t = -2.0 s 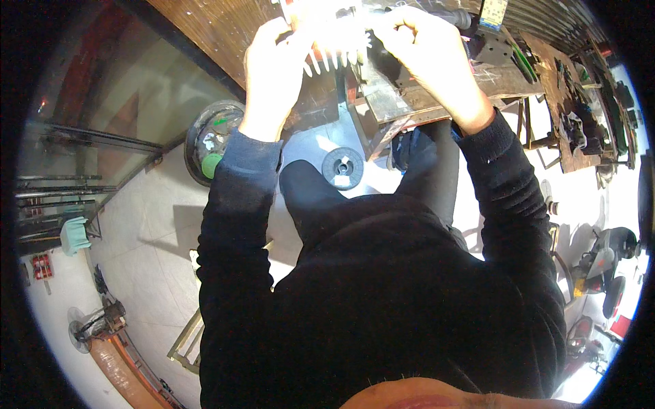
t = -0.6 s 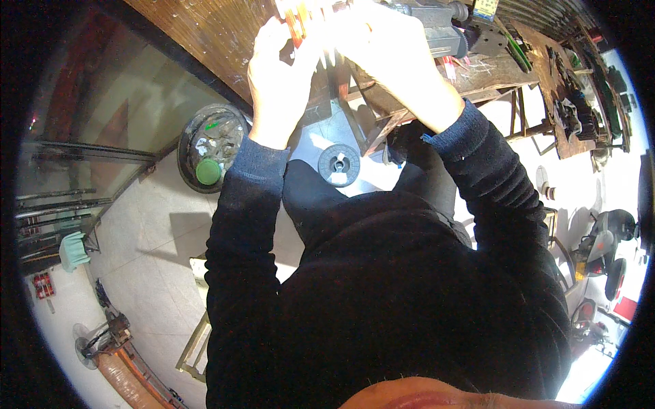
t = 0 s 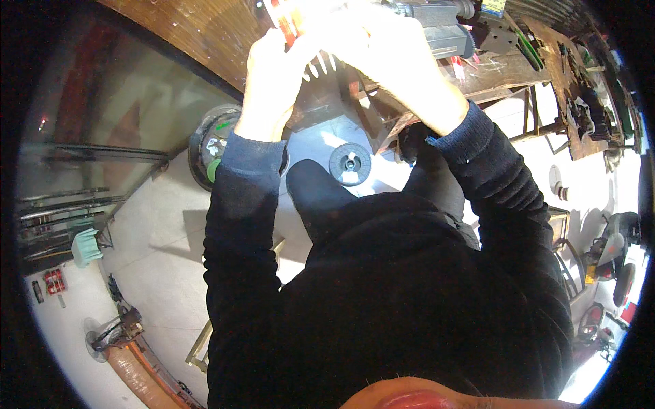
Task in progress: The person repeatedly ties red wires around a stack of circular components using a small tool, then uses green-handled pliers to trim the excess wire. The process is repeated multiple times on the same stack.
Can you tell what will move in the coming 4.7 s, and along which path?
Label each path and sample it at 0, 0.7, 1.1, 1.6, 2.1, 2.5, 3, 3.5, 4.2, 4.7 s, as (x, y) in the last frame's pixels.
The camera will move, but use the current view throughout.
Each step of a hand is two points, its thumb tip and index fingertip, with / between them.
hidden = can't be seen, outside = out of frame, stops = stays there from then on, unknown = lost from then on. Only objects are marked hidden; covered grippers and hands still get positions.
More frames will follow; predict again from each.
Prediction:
stacked white disc winding form with red wire coils: (312, 31) (312, 31) (310, 34) (312, 33) (318, 36) (320, 34) (330, 43) (326, 27) (322, 30) (317, 30)
left hand: (315, 40)/(313, 35) (318, 39)/(305, 31) (316, 41)/(314, 31) (314, 38)/(318, 35) (316, 39)/(312, 38) (332, 50)/(313, 26) (305, 40)/(322, 14) (325, 38)/(321, 27) (323, 32)/(311, 24) (293, 23)/(280, 11)
right hand: (347, 40)/outside (343, 43)/(328, 20) (335, 27)/outside (346, 33)/(329, 4) (346, 33)/(337, 2) (346, 43)/(328, 20) (368, 37)/(349, 15) outside (342, 14)/(313, 0) (336, 4)/outside

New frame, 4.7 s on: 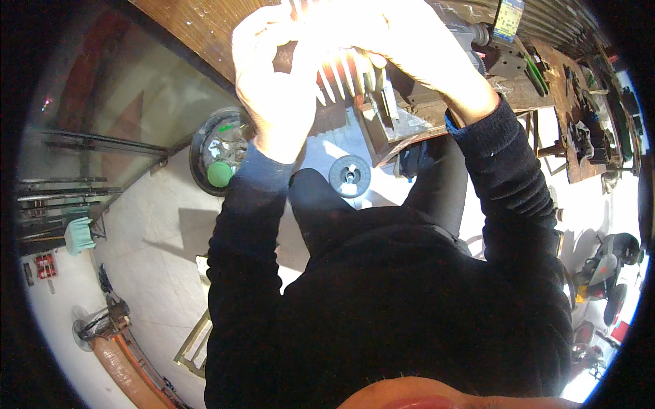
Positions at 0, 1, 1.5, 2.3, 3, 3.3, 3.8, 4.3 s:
stacked white disc winding form with red wire coils: (338, 51) (342, 58) (343, 62) (351, 63) (342, 48) (339, 49) (339, 52) (350, 55)
left hand: (312, 39)/(301, 25) (299, 56)/(303, 38) (317, 41)/(325, 22) (334, 47)/(335, 26) (320, 42)/(315, 21) (317, 45)/(311, 23) (316, 52)/(316, 28) (335, 43)/(343, 20)
right hand: (363, 30)/(330, 8) (378, 36)/(332, 6) (371, 36)/(339, 14) (363, 44)/(341, 13) (367, 39)/(353, 21) (372, 21)/(348, 9) (365, 21)/(306, 1) (363, 24)/(335, 8)

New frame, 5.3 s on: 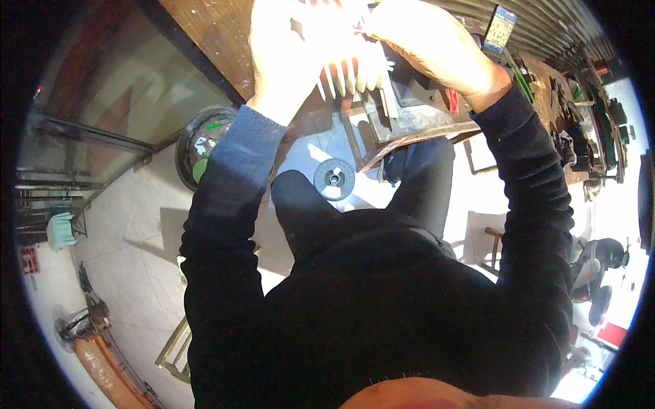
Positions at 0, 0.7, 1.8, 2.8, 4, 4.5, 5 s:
stacked white disc winding form with red wire coils: (343, 49) (347, 53) (334, 33) stops
green-handled pliers: (521, 79) (521, 79) (519, 70) (465, 126) (396, 119) (392, 120) (424, 161)
left hand: (330, 38)/(337, 13) (325, 48)/(334, 23) (355, 122)/(351, 103) (341, 91)/(343, 82) (340, 117)/(343, 109) (351, 126)/(351, 124) (312, 126)/(314, 123)
right hand: (393, 31)/(364, 23) (376, 51)/(354, 26) (516, 84)/(522, 84) (467, 149)/(465, 130) (399, 129)/(401, 130) (398, 129)/(389, 111) (438, 168)/(428, 141)

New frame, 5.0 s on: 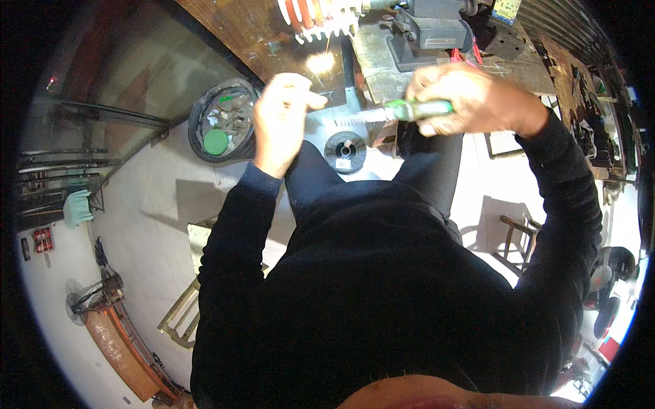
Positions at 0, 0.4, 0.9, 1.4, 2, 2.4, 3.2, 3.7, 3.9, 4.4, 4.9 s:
green-handled pliers: (403, 110) (571, 63) (535, 64) (538, 75) stops
bunch of pink tying strips: (456, 56) (456, 56) (456, 56) (461, 69) (490, 92) (481, 106) (464, 113) (444, 136) (476, 133) hidden hidden
single pink tying strip: hidden hidden hidden hidden hidden hidden hidden (532, 68) (566, 89) (544, 94) (518, 82)
left hand: (303, 87)/(306, 84) (363, 104)/(368, 103) (358, 137)/(360, 119) (367, 135)/(369, 118) (465, 98)/(462, 77) (457, 87)/(460, 79) (446, 83)/(451, 73) (451, 107)/(447, 113) (470, 94)/(467, 100) (503, 63)/(507, 50) (497, 76)/(500, 68)
right hand: (430, 128)/(421, 100) (561, 71)/(567, 68) (534, 72)/(541, 67) (465, 73)/(462, 65) (494, 69)/(486, 68) (476, 84)/(475, 67) (465, 92)/(460, 80) (557, 81)/(552, 75) (571, 96)/(567, 90) (552, 83)/(550, 83) (539, 71)/(537, 75)

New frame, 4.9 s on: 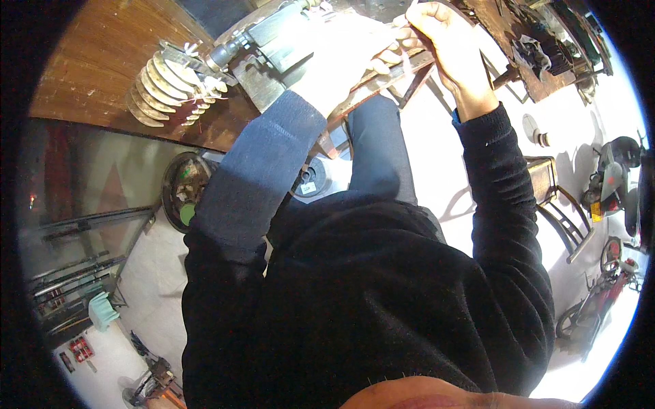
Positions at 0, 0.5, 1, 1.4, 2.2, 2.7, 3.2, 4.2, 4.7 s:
stacked white disc winding form with red wire coils: (172, 90) (172, 90) (172, 90) (172, 90) (192, 95) (188, 96) (192, 89) (193, 91) (192, 97)
single pink tying strip: (404, 39) (479, 25) (404, 42) (307, 88) (208, 116) (204, 93) (207, 81) (192, 81) (191, 76)
left hand: (384, 45)/(386, 34) (382, 21)/(372, 13) (392, 52)/(388, 32) (303, 109)/(301, 102) (182, 105)/(169, 93) (180, 101)/(173, 86) (190, 98)/(181, 82) (192, 100)/(180, 81) (180, 102)/(181, 86)
right hand: (416, 15)/(416, 19) (496, 2)/outside (417, 49)/(414, 49) (325, 106)/(320, 89) (220, 121)/(230, 117) (211, 97)/(222, 90) (210, 91)/(215, 85) (187, 93)/(181, 86) (181, 98)/(176, 88)

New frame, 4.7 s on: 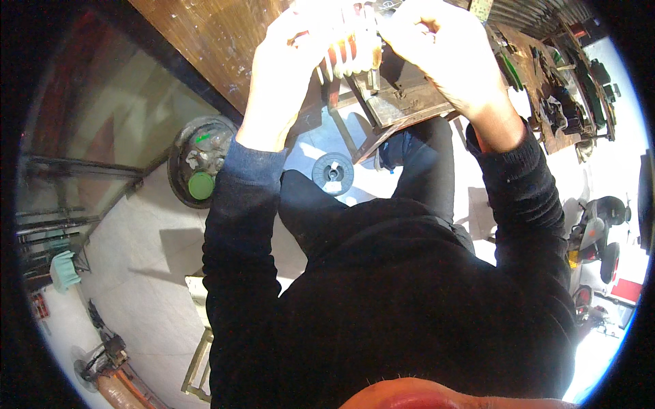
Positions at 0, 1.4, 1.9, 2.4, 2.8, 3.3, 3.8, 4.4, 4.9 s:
stacked white disc winding form with red wire coils: (340, 41) (335, 32) (330, 39) (329, 39) (326, 41) (328, 42) (324, 44) (321, 53) (330, 50)
left hand: (321, 38)/(323, 23) (331, 43)/(326, 26) (322, 38)/(326, 27) (302, 24)/(324, 31) (304, 29)/(317, 30) (318, 23)/(324, 19) (316, 25)/(320, 19) (324, 25)/(325, 14) (327, 27)/(325, 11)
right hand: (385, 34)/(369, 20) (366, 60)/(369, 52) (360, 37)/(349, 24) (359, 36)/(348, 23) (361, 40)/(348, 22) (363, 40)/(356, 7) (344, 53)/(330, 20) (318, 63)/(295, 49) (335, 23)/(305, 9)

